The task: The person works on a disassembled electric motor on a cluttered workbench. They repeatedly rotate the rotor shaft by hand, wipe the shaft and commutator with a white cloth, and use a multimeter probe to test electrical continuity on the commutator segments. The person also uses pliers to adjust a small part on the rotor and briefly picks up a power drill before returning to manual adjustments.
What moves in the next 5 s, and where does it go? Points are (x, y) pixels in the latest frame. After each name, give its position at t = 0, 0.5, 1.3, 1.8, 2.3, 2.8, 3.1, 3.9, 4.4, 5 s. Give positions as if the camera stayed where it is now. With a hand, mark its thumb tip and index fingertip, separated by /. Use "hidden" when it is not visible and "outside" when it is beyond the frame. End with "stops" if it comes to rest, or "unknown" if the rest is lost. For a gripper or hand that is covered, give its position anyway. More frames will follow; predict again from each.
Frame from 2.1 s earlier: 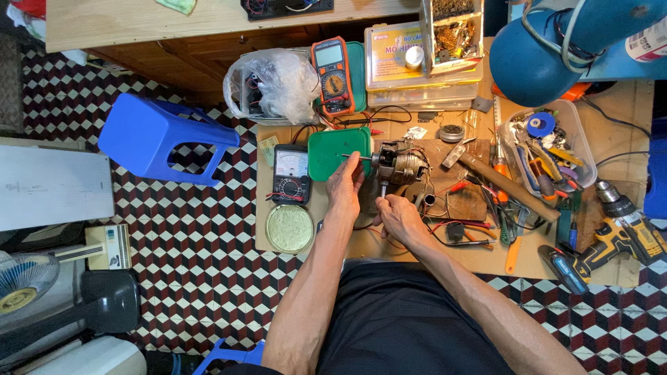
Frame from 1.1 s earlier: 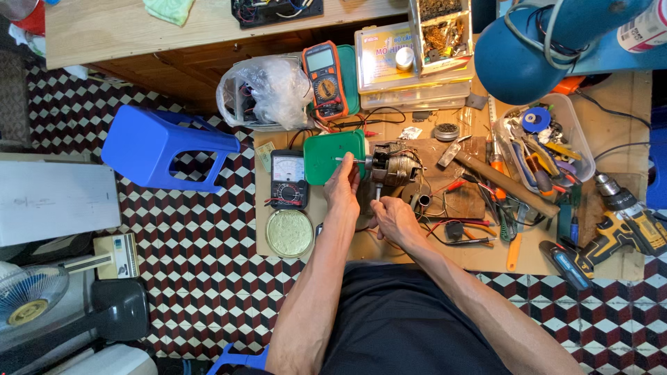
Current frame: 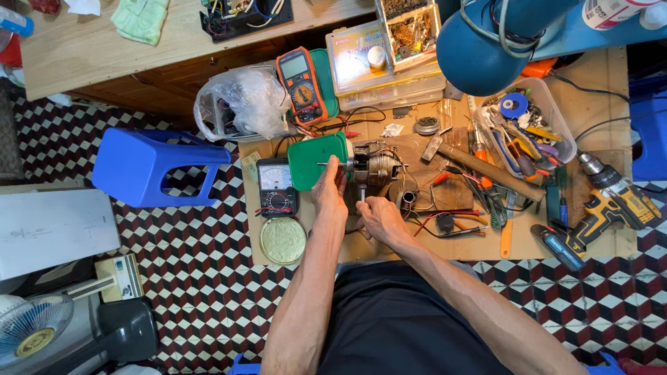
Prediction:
left hand: (333, 160)/(334, 162) (333, 160)/(334, 161) (335, 164)/(338, 164) (332, 164)/(333, 166) (339, 165)/(340, 165) (325, 176)/(326, 178) (359, 171)/(363, 166) (404, 219)/(419, 215) (424, 227)/(434, 221) (410, 224)/(451, 208)
right hand: (360, 202)/(361, 215) (360, 201)/(360, 214) (361, 202)/(361, 215) (363, 202)/(364, 216) (367, 204)/(367, 217) (383, 226)/(387, 237) (400, 241)/(396, 249) (443, 250)/(434, 254) (466, 261)/(456, 264) (471, 261)/(458, 261)

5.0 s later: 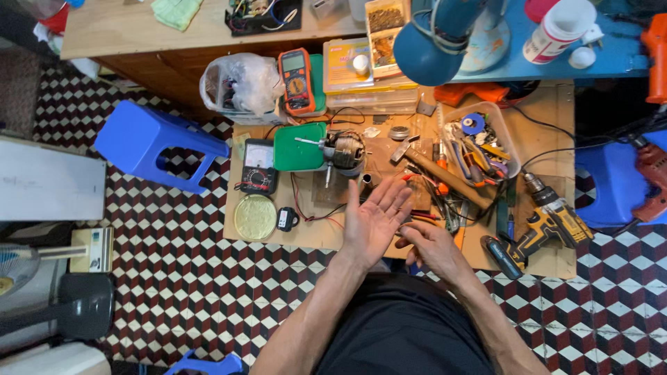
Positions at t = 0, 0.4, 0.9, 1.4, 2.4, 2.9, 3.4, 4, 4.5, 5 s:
left hand: (354, 182)/(394, 179) (346, 211)/(359, 213) (307, 200)/(313, 200) (322, 187)/(332, 194) (308, 153)/(312, 152) (308, 145)/(312, 149) (309, 147)/(313, 151) (309, 147)/(311, 150) (308, 145)/(311, 149) (336, 162)/(325, 111)
right hand: (406, 230)/(398, 234) (403, 229)/(396, 231) (365, 238)/(363, 245) (342, 216)/(339, 224) (331, 190)/(331, 195) (337, 185)/(332, 195) (336, 184)/(331, 194) (328, 184)/(325, 192) stops

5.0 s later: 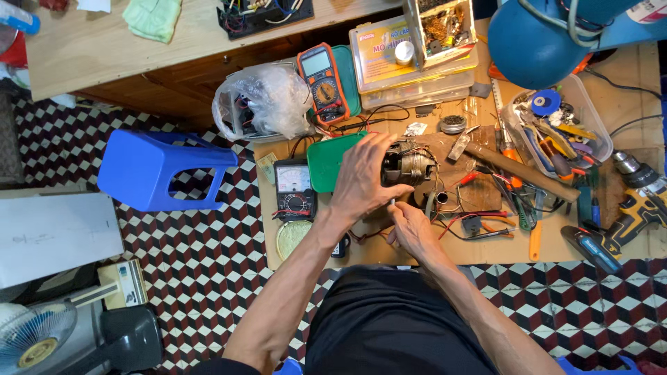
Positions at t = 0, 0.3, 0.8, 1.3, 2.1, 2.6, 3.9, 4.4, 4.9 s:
electric fan motor with shaft: (406, 166) (409, 163) (408, 162) (406, 162) (402, 156) (403, 154) (410, 143) stops
left hand: (410, 191)/(392, 134) (409, 192)/(410, 136) (406, 189)/(411, 139) (406, 186)/(409, 134) (411, 180)/(411, 133) (410, 177)/(414, 133) (415, 168)/(415, 119) stops
right hand: (393, 207)/(387, 215) (392, 207)/(390, 219) (392, 204)/(390, 220) (391, 204)/(389, 216) (388, 200)/(385, 210) (389, 202)/(386, 212) (395, 192)/(388, 202) stops

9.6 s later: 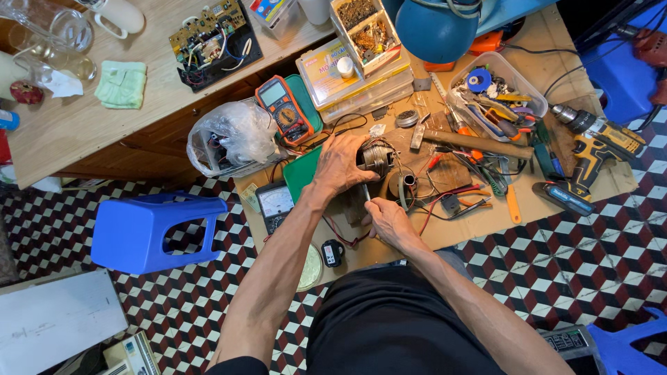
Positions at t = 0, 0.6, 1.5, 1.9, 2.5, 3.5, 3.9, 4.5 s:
left hand: (376, 181)/(368, 135) (378, 182)/(370, 135) (379, 182)/(372, 138) (379, 181)/(372, 139) (379, 182)/(372, 138) (334, 179)/(337, 177) (334, 171)/(336, 172) (339, 170)/(339, 170)

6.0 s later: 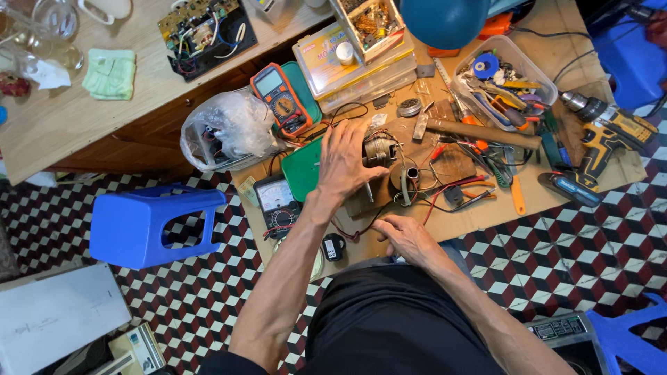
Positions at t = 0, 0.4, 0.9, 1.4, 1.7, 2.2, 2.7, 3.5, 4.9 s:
electric fan motor with shaft: (375, 150) (374, 144) (384, 152) (387, 157) stops
white power plug with black cord: hidden hidden outside outside outside outside outside outside (542, 214)
left hand: (384, 174)/(365, 119) (388, 162)/(383, 122) (413, 165)/(405, 119) (630, 182)/(619, 194) outside outside outside outside (534, 373)/(507, 358)
right hand: (379, 225)/(375, 230) (399, 217)/(395, 227) (573, 212)/(547, 219) outside outside outside outside outside (553, 210)/(548, 201)

